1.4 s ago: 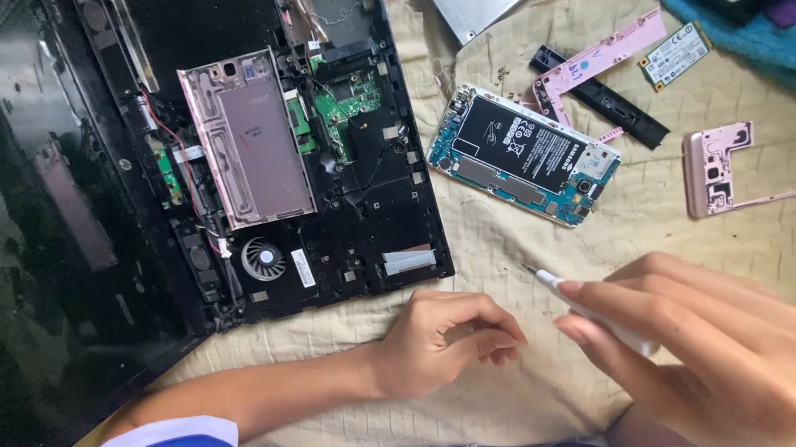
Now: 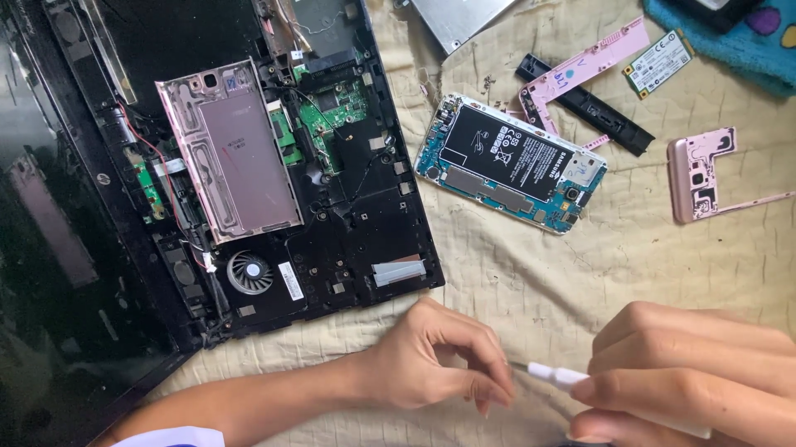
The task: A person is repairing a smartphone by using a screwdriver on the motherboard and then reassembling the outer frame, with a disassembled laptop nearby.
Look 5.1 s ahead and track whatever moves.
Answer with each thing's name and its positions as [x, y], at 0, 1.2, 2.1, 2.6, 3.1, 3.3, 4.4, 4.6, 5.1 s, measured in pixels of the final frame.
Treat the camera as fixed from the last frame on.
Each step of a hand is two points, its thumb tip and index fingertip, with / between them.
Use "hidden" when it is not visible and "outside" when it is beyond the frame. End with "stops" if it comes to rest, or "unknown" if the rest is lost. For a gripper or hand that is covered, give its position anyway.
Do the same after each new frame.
white precision screwdriver: [591, 384] [565, 360] [571, 354] [576, 356] [578, 358] [580, 359] [565, 348] stops
left hand: [507, 406]/[505, 393] [502, 372]/[496, 362] [503, 368]/[497, 360] [502, 365]/[498, 358] [503, 365]/[499, 357] [502, 365]/[499, 359] [502, 355]/[496, 351] [503, 352]/[494, 350] [500, 339]/[489, 341]
right hand: [555, 434]/[570, 390] [516, 366]/[555, 359] [537, 358]/[569, 354] [539, 360]/[577, 360] [545, 358]/[581, 360] [544, 357]/[582, 359] [528, 355]/[544, 331] [530, 357]/[541, 332] [532, 360]/[543, 335]

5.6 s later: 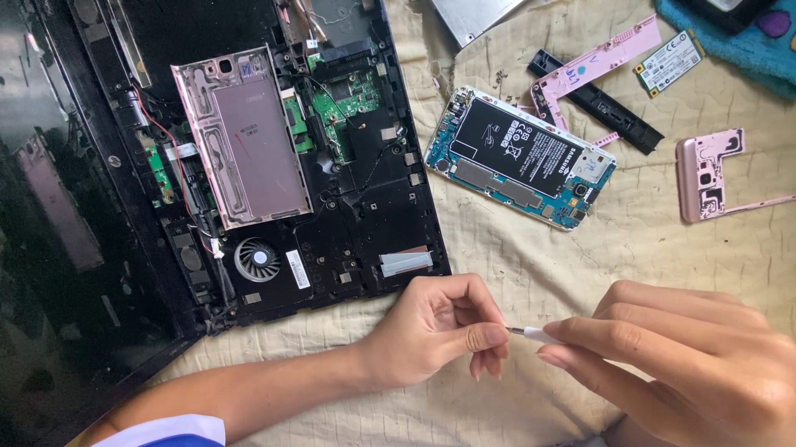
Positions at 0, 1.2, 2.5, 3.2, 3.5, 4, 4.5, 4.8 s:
white precision screwdriver: [573, 343] [573, 346] [564, 347] [610, 336] [697, 316] [696, 288] [695, 226] [685, 226]
opened Samsung smartphone with exposed battery and motherboard: [520, 158] [520, 158] [520, 158] [520, 158] [520, 158] [520, 158] [530, 162] [541, 158]
left hand: [507, 334]/[496, 336] [508, 337]/[496, 336] [512, 342]/[505, 340] [507, 352]/[522, 310] [507, 387]/[534, 353] [500, 277]/[495, 171] [498, 262]/[505, 182] [494, 267]/[502, 191]
right hand: [535, 347]/[551, 326] [538, 356]/[544, 329] [530, 364]/[520, 341] [564, 352]/[573, 329] [646, 317]/[661, 315] [637, 282]/[665, 273] [638, 209]/[663, 228] [630, 216]/[652, 223]

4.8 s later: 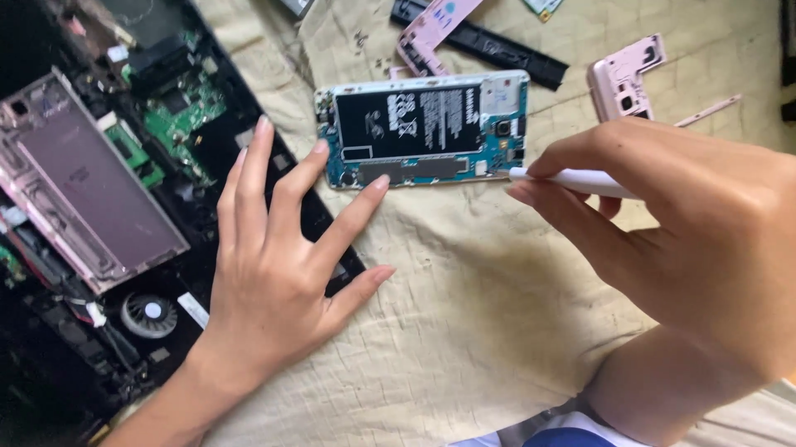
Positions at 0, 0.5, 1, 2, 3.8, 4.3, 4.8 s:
white precision screwdriver: [577, 181] [628, 119] [644, 116] [654, 86] hidden [580, 138] [585, 138]
left hand: [394, 270]/[381, 182] [399, 266]/[382, 177] [513, 308]/[525, 238] [487, 298]/[489, 217] [489, 325]/[492, 316] [451, 418]/[474, 377] [430, 361]/[461, 345]
right hand: [517, 183]/[542, 184] [554, 180]/[572, 161] [599, 115]/[615, 86] [578, 68]/[592, 59] unknown

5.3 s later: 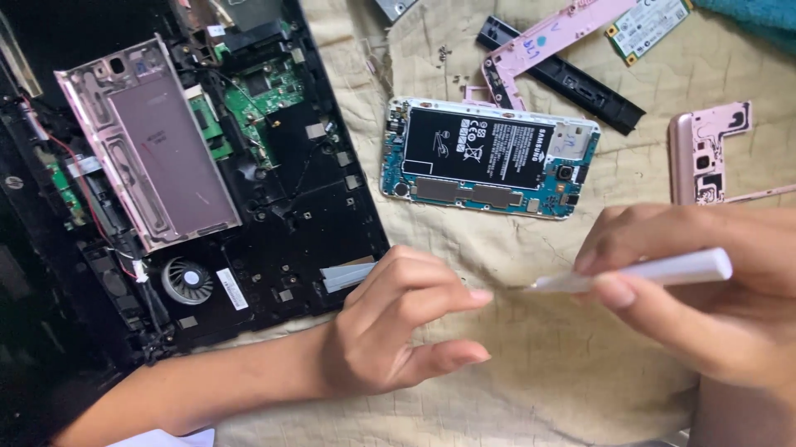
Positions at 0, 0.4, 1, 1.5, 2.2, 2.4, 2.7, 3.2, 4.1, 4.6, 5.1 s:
white precision screwdriver: [628, 276] [584, 304] [590, 307] [582, 315] [583, 312] [582, 313] [582, 314] [583, 315] [565, 306] [576, 307] [578, 299]
left hand: [478, 355]/[475, 296] [486, 330]/[483, 295] [483, 318]/[479, 303] [473, 316]/[480, 299] [476, 320]/[480, 304] [477, 318]/[480, 303] [475, 320]/[478, 305] [474, 318]/[477, 305] [444, 323]/[440, 325] [461, 308]/[458, 301] [460, 312]/[457, 298]
right hand: [596, 282]/[592, 266] [556, 314]/[558, 301] [560, 320]/[564, 302] [529, 338]/[551, 309] [524, 330]/[555, 305] [526, 327]/[554, 304] [522, 331]/[556, 309] [527, 330]/[556, 310] [512, 320]/[539, 307] [529, 324]/[555, 304] [534, 310]/[558, 297]

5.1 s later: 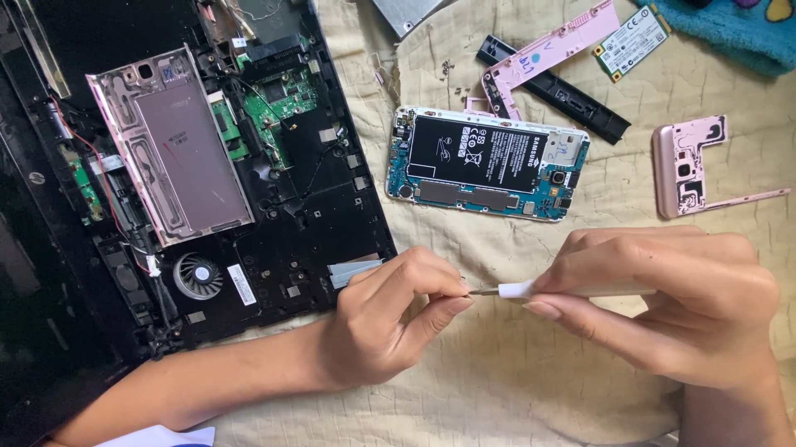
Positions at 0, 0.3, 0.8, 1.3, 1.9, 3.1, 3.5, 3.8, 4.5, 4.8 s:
right hand: [529, 301]/[550, 288] [525, 303]/[544, 289] [526, 297]/[535, 289] [530, 296]/[542, 289] [524, 296]/[538, 290] [528, 296]/[537, 289] [526, 297]/[533, 288] [525, 296]/[531, 286] [527, 295]/[526, 285] [526, 295]/[523, 285]

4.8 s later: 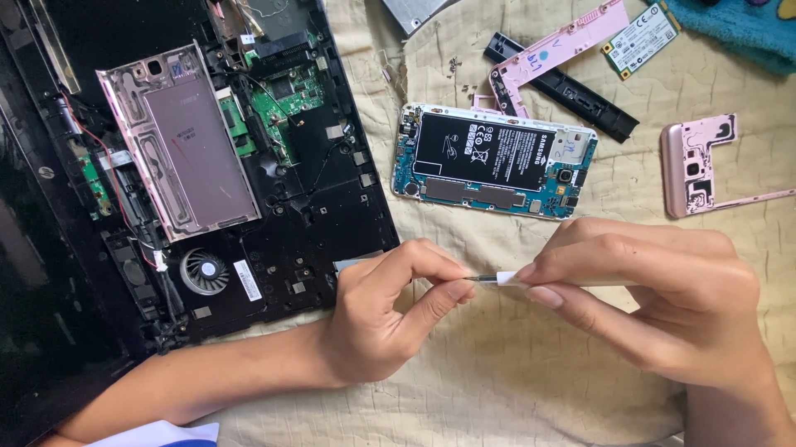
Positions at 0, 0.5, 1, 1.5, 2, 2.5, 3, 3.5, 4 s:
white precision screwdriver: [566, 279] [567, 278] [564, 270] [569, 271] [686, 198] [657, 199] [648, 197] [646, 200] [638, 200]
left hand: [466, 288]/[458, 282] [469, 292]/[462, 283] [472, 290]/[462, 281] [483, 305]/[468, 260] [488, 258]/[501, 213] [485, 271]/[503, 206] stops
right hand: [532, 291]/[529, 282] [532, 290]/[528, 284] [533, 272]/[520, 273] [535, 279]/[539, 269] [632, 194]/[647, 195] [608, 193]/[627, 192] [602, 188]/[621, 190] [600, 190]/[617, 194] [609, 201]/[610, 191]

